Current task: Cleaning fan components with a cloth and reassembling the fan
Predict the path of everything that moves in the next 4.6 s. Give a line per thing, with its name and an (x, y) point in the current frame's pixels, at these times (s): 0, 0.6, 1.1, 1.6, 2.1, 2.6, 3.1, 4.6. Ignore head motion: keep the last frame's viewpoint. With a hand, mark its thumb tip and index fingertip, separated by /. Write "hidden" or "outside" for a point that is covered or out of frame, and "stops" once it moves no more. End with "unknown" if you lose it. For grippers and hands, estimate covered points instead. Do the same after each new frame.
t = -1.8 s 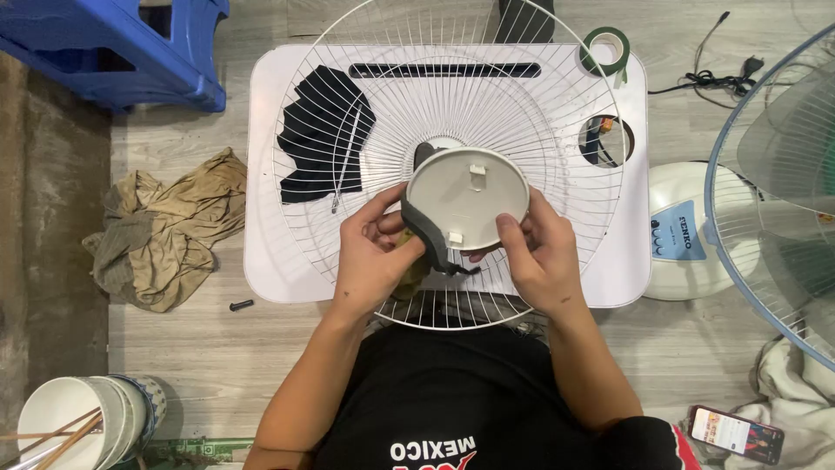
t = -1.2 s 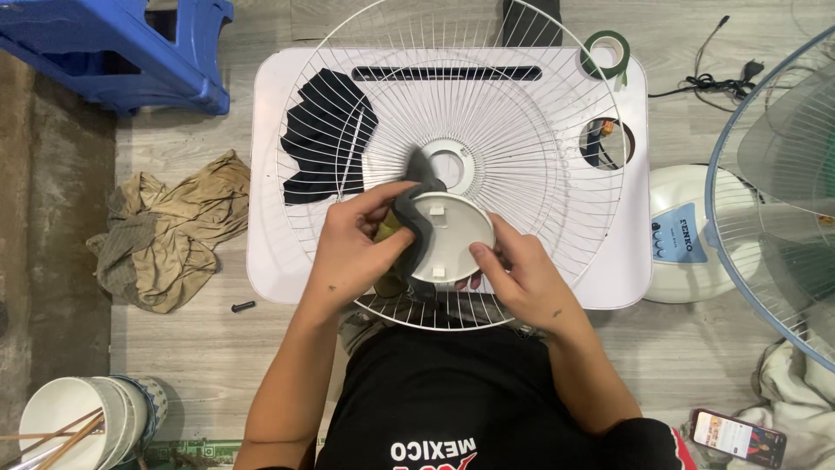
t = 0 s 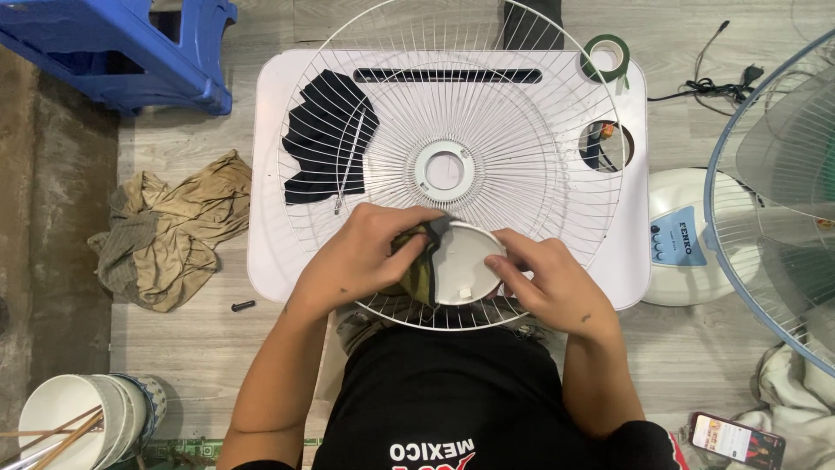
round white plastic fan cap: (462, 262) (467, 211) (452, 244) (494, 200) (463, 215) (455, 251) (453, 218) (404, 149)
olive green and gray cloth: (419, 261) (416, 229) (422, 214) (420, 211) (416, 234) (416, 238) (406, 239) (425, 218)
left hand: (423, 238)/(448, 223) (418, 234)/(422, 209) (422, 236)/(434, 219) (429, 228)/(437, 206) (400, 207)/(417, 214) (421, 249)/(436, 230) (394, 232)/(418, 211) (387, 197)/(352, 167)
right hand: (494, 262)/(478, 249) (491, 228)/(486, 200) (484, 234)/(487, 200) (535, 207)/(539, 189) (494, 228)/(501, 192) (479, 242)/(468, 213) (507, 221)/(516, 174) (479, 249)/(501, 249)

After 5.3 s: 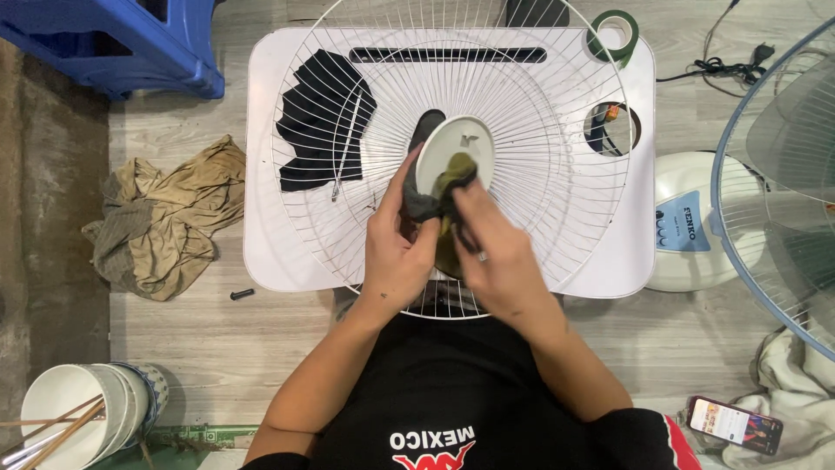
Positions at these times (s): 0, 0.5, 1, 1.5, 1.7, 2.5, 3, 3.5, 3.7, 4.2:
round white plastic fan cap: (455, 151) (437, 156) (409, 150) (446, 191) (460, 195) (372, 138) (432, 179) (433, 178) (431, 194) (445, 235)
olive green and gray cloth: (444, 202) (440, 202) (425, 212) (444, 246) (468, 250) (537, 222) (485, 175) (498, 178) (500, 171) (481, 165)
left hand: (432, 221)/(418, 150) (424, 212)/(406, 155) (381, 189)/(349, 133) (424, 208)/(398, 179) (442, 227)/(422, 159) (343, 159)/(343, 122) (410, 203)/(423, 171) (402, 196)/(405, 156) (404, 207)/(411, 164) (430, 231)/(453, 213)
right hand: (453, 227)/(453, 188) (463, 209)/(448, 176) (463, 266)/(475, 232) (482, 241)/(470, 229) (508, 234)/(501, 226) (634, 215)/(629, 209) (466, 235)/(462, 218) (487, 219)/(487, 214) (490, 211)/(489, 209) (477, 214)/(468, 206)

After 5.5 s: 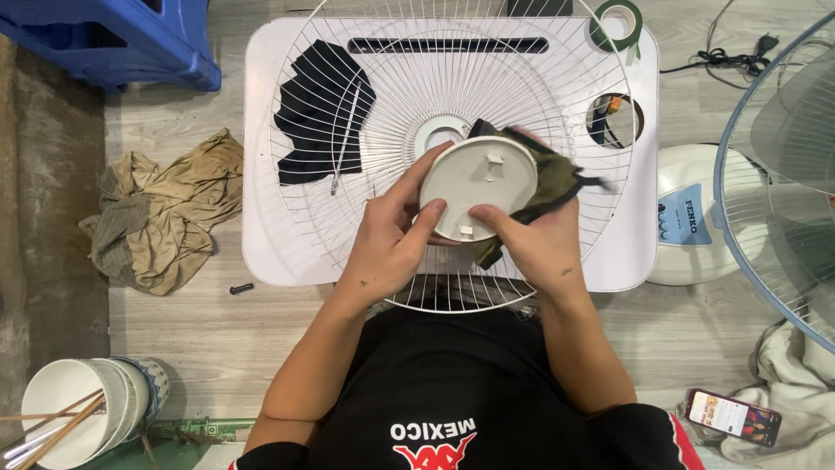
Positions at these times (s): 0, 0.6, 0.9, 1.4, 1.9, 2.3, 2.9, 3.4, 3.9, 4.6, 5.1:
round white plastic fan cap: (478, 188) (454, 175) (458, 192) (444, 175) (445, 178) (438, 181) (462, 200) (478, 204) (480, 206) (484, 212) (505, 214)
olive green and gray cloth: (548, 180) (527, 156) (520, 159) (494, 197) (467, 231) (463, 233) (513, 204) (512, 207) (528, 215) (499, 146) (424, 220)
left hand: (431, 202)/(436, 149) (414, 202)/(398, 145) (438, 193)/(438, 132) (396, 165)/(417, 132) (405, 165)/(421, 130) (396, 171)/(409, 134) (431, 178)/(454, 150) (460, 193)/(492, 169) (459, 187)/(480, 146) (424, 173)/(452, 118) (389, 173)/(409, 166)
right hand: (464, 206)/(518, 127) (507, 187)/(532, 154) (515, 188)/(516, 173) (476, 207)/(482, 185) (480, 205)/(470, 217) (472, 220)/(468, 220) (520, 201)/(519, 214) (466, 231)/(502, 190) (521, 190)/(522, 191) (508, 230)/(495, 179) (536, 228)/(519, 184)

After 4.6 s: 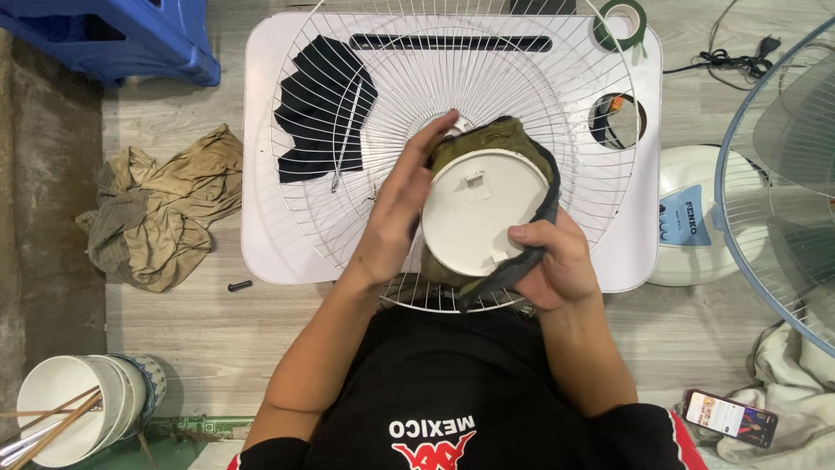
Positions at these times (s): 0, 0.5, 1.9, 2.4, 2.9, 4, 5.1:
round white plastic fan cap: (485, 213) (507, 215) (505, 230) (501, 232) (497, 215) (402, 223) (139, 287)
olive green and gray cloth: (502, 146) (425, 220) (458, 228) (457, 225) (445, 221) (463, 170) (628, 227)
left hand: (427, 173)/(455, 118) (390, 172)/(411, 166) (454, 223)/(471, 167) (441, 232)/(465, 175) (427, 189)/(447, 199) (370, 191)/(415, 111) (111, 297)/(130, 221)
right hand: (510, 231)/(497, 179) (538, 229)/(521, 185) (512, 238)/(518, 244) (493, 233)/(498, 234) (501, 213)/(505, 216) (433, 252)/(423, 181) (746, 266)/(737, 253)

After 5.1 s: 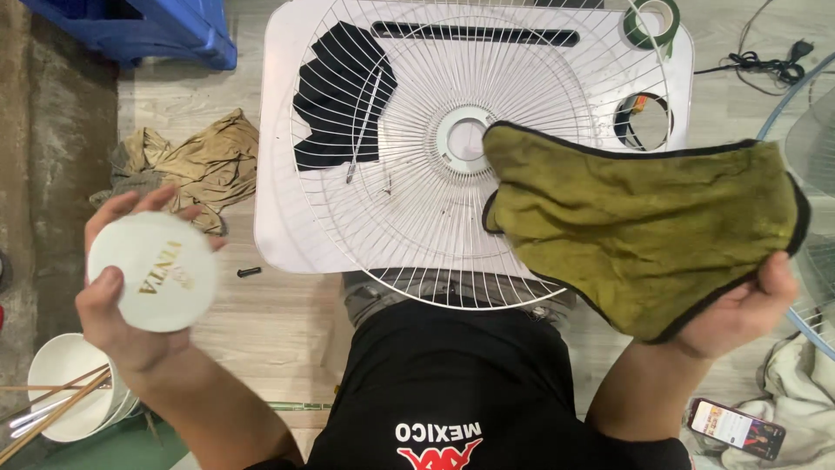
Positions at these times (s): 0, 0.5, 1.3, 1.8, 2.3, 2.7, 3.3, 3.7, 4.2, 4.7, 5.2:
round white plastic fan cap: (153, 272) (207, 275) (280, 279) stops
olive green and gray cloth: (646, 228) (667, 223) (705, 212) (658, 197) (613, 183) (579, 172) (546, 189) (553, 160) (634, 101) (571, 122) (503, 144)
white wire fan grille: (467, 138) (467, 138) (467, 138) (471, 135) (488, 157) (481, 163) (479, 164) (475, 153) stops
left hand: (124, 281)/(144, 204) (295, 267)/(274, 265) (238, 208)/(232, 186) (340, 213)/(292, 142) (351, 211)/(312, 146) (344, 215)/(313, 144) (341, 220)/(312, 143) (343, 221)/(309, 147) (343, 209)/(309, 142) stops

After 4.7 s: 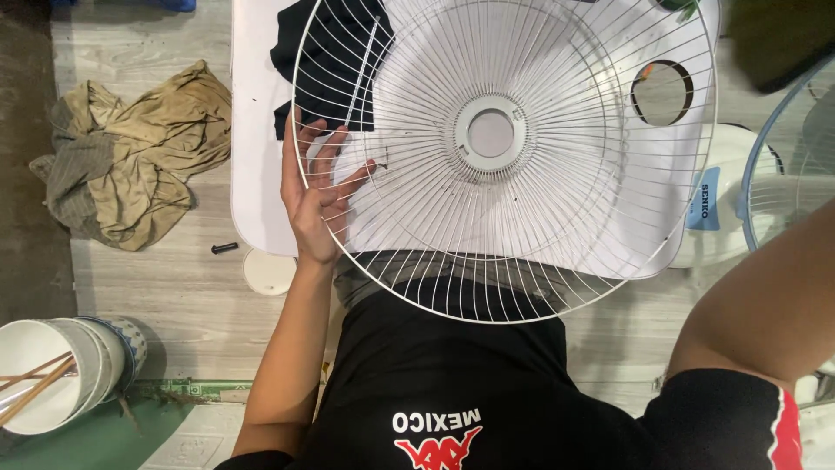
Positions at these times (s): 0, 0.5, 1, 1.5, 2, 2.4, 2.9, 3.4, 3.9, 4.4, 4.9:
olive green and gray cloth: (603, 98) (529, 122) (703, 131) (643, 158) (616, 22) (475, 46) (486, 68) (509, 84) (449, 172) (448, 86) (516, 225)
white wire fan grille: (491, 133) (491, 133) (495, 135) (495, 135) (495, 135) (495, 135) (496, 148) (497, 172) (517, 157) (521, 162) (515, 142)
left hand: (338, 190)/(297, 111) (338, 190)/(295, 111) (331, 179)/(260, 92) (527, 190)/(511, 174) unknown

